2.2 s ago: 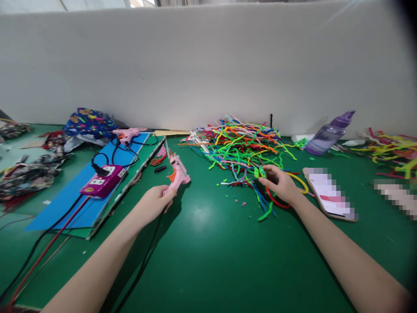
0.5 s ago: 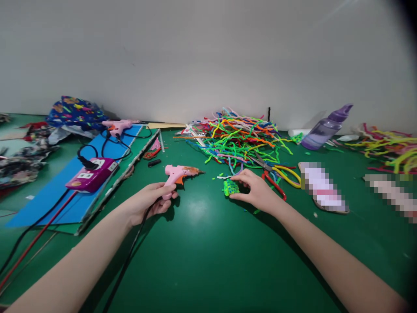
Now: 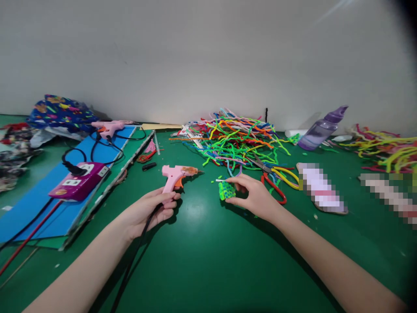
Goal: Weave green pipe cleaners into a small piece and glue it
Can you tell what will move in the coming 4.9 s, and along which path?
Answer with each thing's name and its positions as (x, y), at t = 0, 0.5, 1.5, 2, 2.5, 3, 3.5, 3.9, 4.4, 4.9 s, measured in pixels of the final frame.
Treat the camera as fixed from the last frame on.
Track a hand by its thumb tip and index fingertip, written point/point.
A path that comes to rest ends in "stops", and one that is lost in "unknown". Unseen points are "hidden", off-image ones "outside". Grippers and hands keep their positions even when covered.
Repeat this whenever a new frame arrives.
pink hot glue gun: (175, 176) (157, 178) (163, 182) (164, 182) (164, 179) (168, 181) (162, 176) (166, 180) (171, 179) (170, 179)
small woven green pipe cleaner piece: (226, 191) (209, 190) (210, 177) (206, 178) (206, 176) (207, 176) (209, 173) (208, 175) stops
left hand: (176, 196)/(177, 193) (155, 187)/(165, 191) (161, 193)/(166, 193) (158, 192)/(167, 189) (161, 191)/(168, 193) (163, 198)/(173, 195) (156, 190)/(168, 187) (161, 191)/(170, 192) (168, 189)/(176, 187) (167, 187)/(176, 189)
right hand: (227, 200)/(225, 184) (209, 197)/(209, 182) (212, 182)/(212, 175) (210, 183)/(210, 176) (211, 181)/(209, 175) (212, 181)/(210, 172) (214, 179)/(219, 173) (212, 180)/(217, 176) stops

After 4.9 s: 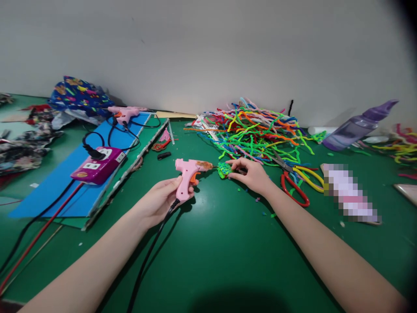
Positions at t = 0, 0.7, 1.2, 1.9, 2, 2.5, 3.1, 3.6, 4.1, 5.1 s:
pink hot glue gun: (188, 170) (189, 171) (189, 171) (190, 172) (190, 172) (190, 173) (187, 171) (185, 173) (179, 173) (183, 168)
left hand: (185, 178)/(193, 181) (185, 180)/(192, 183) (186, 180)/(193, 185) (187, 183)/(196, 185) (186, 183)/(195, 185) (187, 184)/(196, 186) (184, 182)/(194, 180) (185, 183)/(196, 180) (188, 184)/(187, 186) (192, 172)/(197, 179)

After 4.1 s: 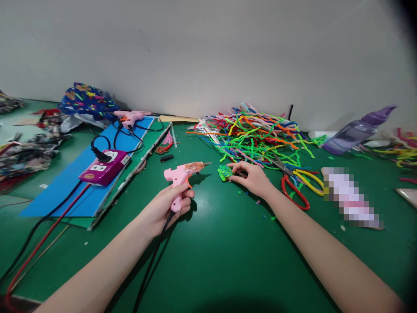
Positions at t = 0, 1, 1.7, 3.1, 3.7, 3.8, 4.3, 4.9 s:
pink hot glue gun: (181, 176) (186, 171) (192, 172) stops
left hand: (190, 187)/(189, 188) (194, 175)/(199, 181) (200, 174)/(200, 187) (203, 177)/(198, 190) (200, 175)/(203, 185) (200, 174)/(203, 184) (202, 175)/(199, 187) (202, 178)/(197, 190)

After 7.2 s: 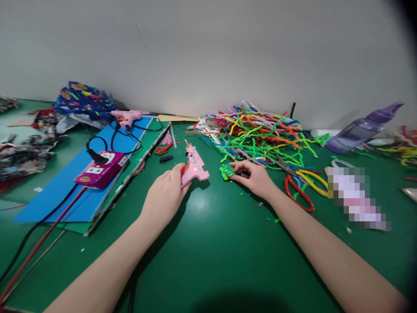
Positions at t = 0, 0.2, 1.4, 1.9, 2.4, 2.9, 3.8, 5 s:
pink hot glue gun: (194, 168) (198, 166) (192, 170) (191, 172) (185, 168) (190, 171) stops
small woven green pipe cleaner piece: (227, 172) (227, 172) (227, 172) (228, 170) (234, 162) (228, 168) (225, 172) (225, 171)
left hand: (191, 184)/(186, 166) (194, 184)/(190, 166) (200, 181)/(204, 183) (206, 190)/(202, 189) (196, 179)/(199, 183) (199, 177)/(202, 185) (196, 172)/(197, 191) (202, 177)/(197, 192)
right hand: (233, 178)/(236, 174) (233, 178)/(236, 174) (233, 177)/(236, 174) (234, 176)/(238, 171) (238, 170)/(242, 163) (233, 175)/(234, 166) (230, 178)/(230, 170) (230, 178)/(229, 169)

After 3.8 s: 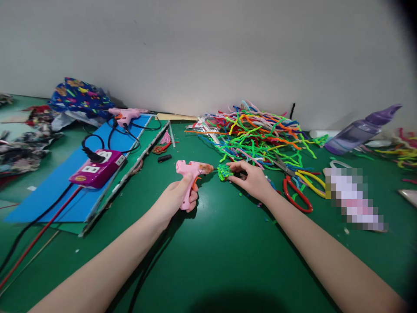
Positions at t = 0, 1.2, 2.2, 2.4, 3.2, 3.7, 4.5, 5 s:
left hand: (195, 172)/(196, 191) (201, 177)/(196, 192) (202, 178)/(195, 192) (199, 176)/(198, 192) (198, 175)/(201, 188) (202, 177)/(198, 191) (205, 179)/(196, 194) (201, 177)/(202, 186)

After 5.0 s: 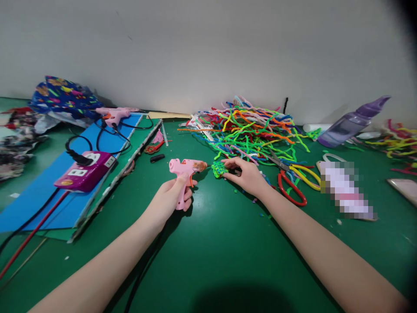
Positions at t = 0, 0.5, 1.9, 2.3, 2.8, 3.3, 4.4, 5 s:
pink hot glue gun: (184, 170) (180, 169) (176, 167) (178, 168) (178, 169) (182, 169) (179, 162) (180, 166)
left hand: (193, 176)/(195, 185) (188, 171)/(182, 186) (175, 169)/(182, 185) (179, 169)/(184, 187) (179, 169)/(185, 192) (193, 179)/(192, 184) (181, 170)/(187, 177) (186, 174)/(187, 182)
right hand: (224, 175)/(223, 166) (228, 174)/(226, 164) (224, 179)/(224, 170) (223, 178)/(226, 170) (227, 171)/(226, 169) (227, 171)/(227, 169) (227, 172)/(227, 170) (234, 170)/(229, 167)

